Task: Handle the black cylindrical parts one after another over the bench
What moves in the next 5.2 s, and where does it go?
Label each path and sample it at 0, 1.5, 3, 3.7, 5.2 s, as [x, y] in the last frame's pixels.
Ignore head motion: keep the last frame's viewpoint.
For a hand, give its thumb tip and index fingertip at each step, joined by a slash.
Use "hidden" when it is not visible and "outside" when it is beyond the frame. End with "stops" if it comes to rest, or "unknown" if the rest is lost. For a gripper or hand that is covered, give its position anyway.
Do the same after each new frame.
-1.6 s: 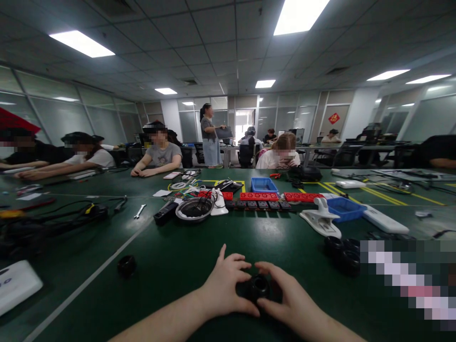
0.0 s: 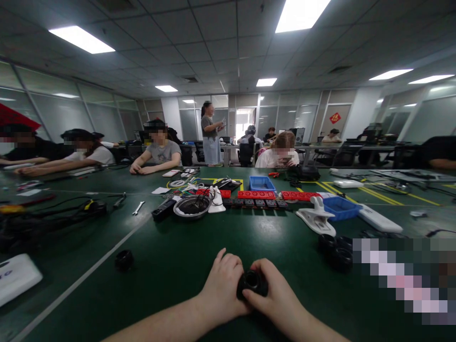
left hand: [252, 302]/[247, 280] [251, 303]/[245, 284] [250, 300]/[246, 284] [249, 313]/[248, 259] [257, 312]/[253, 281]
right hand: [251, 291]/[250, 275] [252, 294]/[250, 278] [253, 297]/[256, 281] [260, 314]/[248, 267] [255, 311]/[255, 290]

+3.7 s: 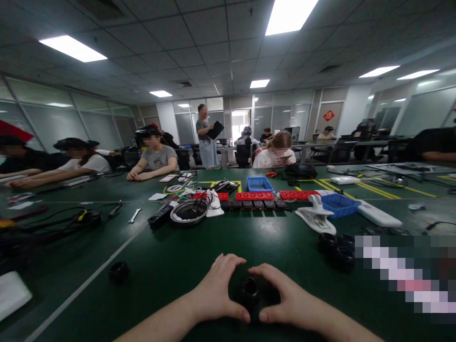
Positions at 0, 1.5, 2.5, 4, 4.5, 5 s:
left hand: [250, 323]/[247, 264] [258, 321]/[254, 287] [256, 309]/[250, 282] [255, 310]/[251, 282] [255, 319]/[257, 286] [255, 312]/[250, 285]
right hand: [261, 324]/[248, 273] [257, 320]/[256, 297] [253, 311]/[252, 287] [257, 320]/[249, 287] [264, 323]/[256, 297] [252, 314]/[260, 293]

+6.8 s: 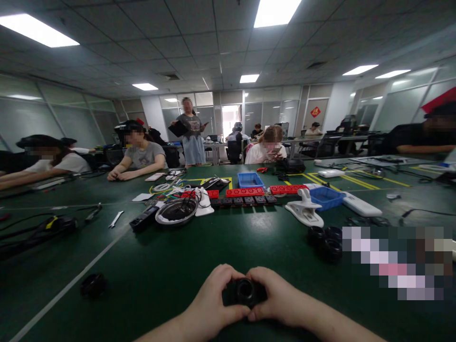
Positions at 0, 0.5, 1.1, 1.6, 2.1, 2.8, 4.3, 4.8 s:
black ring nut: [245, 293] [244, 290] [244, 295] [244, 291] [246, 302] [243, 292] [245, 288] [245, 295]
left hand: [246, 314]/[246, 287] [244, 296]/[244, 281] [244, 305]/[248, 287] [243, 299]/[245, 283] [245, 319]/[249, 295] [242, 311]/[244, 285] [243, 301]/[242, 282] [243, 308]/[249, 284]
right hand: [251, 327]/[248, 295] [241, 317]/[239, 278] [251, 321]/[249, 294] [241, 323]/[238, 279] [252, 329]/[248, 302] [255, 321]/[243, 293] [242, 307]/[250, 289] [253, 321]/[244, 293]

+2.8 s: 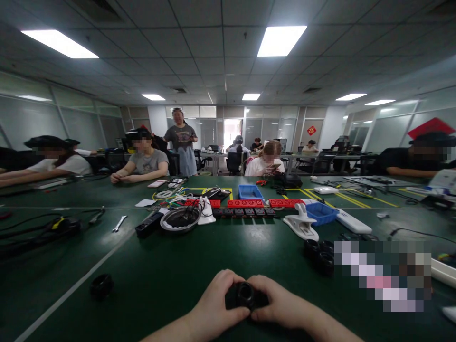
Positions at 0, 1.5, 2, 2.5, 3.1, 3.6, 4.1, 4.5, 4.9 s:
left hand: [244, 313]/[246, 289] [244, 305]/[244, 287] [245, 310]/[250, 289] [246, 308]/[246, 289] [246, 312]/[249, 290] [247, 310]/[251, 287] [248, 304]/[247, 289] [247, 308]/[251, 289] [247, 314]/[254, 294]
right hand: [255, 323]/[244, 298] [243, 311]/[250, 294] [253, 323]/[245, 297] [244, 321]/[250, 296] [252, 328]/[241, 295] [254, 325]/[244, 301] [242, 316]/[251, 295] [249, 328]/[243, 297] [255, 330]/[248, 306]

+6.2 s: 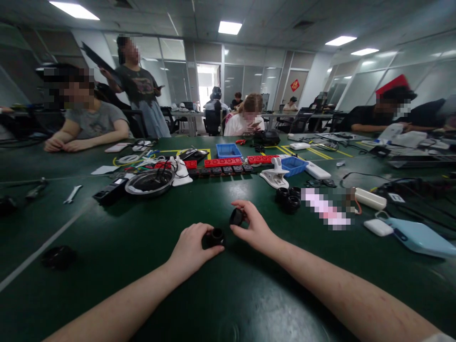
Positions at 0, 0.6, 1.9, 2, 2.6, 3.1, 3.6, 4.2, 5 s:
black cylindrical threaded body: [215, 238] [214, 237] [311, 209] [309, 207] [297, 196] stops
black ring nut: [237, 218] [234, 227] [236, 227] [236, 227] [236, 227] [231, 230] [323, 251] [306, 205] [306, 205]
left hand: [222, 246]/[216, 234] [218, 248]/[212, 236] [229, 271]/[226, 267] [229, 270]/[226, 266] [229, 263]/[221, 269] [228, 263]/[217, 271] [229, 263]/[217, 271] [229, 260]/[219, 269] [227, 261]/[220, 267]
right hand: [233, 225]/[232, 207] [230, 228]/[233, 230] [304, 214]/[314, 215] [302, 211]/[312, 212] [302, 200]/[297, 216] [226, 237]/[229, 228] [318, 249]/[310, 237] [317, 194]/[321, 195] [318, 195]/[315, 195]

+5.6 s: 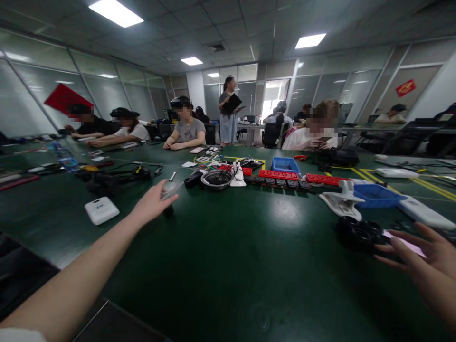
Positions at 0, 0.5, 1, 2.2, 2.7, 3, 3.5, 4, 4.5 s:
black cylindrical part with ring: [168, 209] [189, 206] [263, 243] stops
left hand: [180, 195]/[170, 181] [199, 209]/[196, 204] [270, 258]/[274, 242] [266, 250]/[267, 238] [267, 255]/[272, 239] [267, 256]/[270, 241] [267, 253]/[265, 238] [266, 253]/[271, 236] [268, 254]/[270, 237]
right hand: [389, 233]/[414, 217] [347, 242]/[345, 232] [305, 255]/[299, 254] [261, 255]/[262, 239] [271, 261]/[267, 250] [273, 259]/[269, 251] [260, 255]/[268, 247] [270, 255]/[263, 246] [269, 259]/[270, 248]

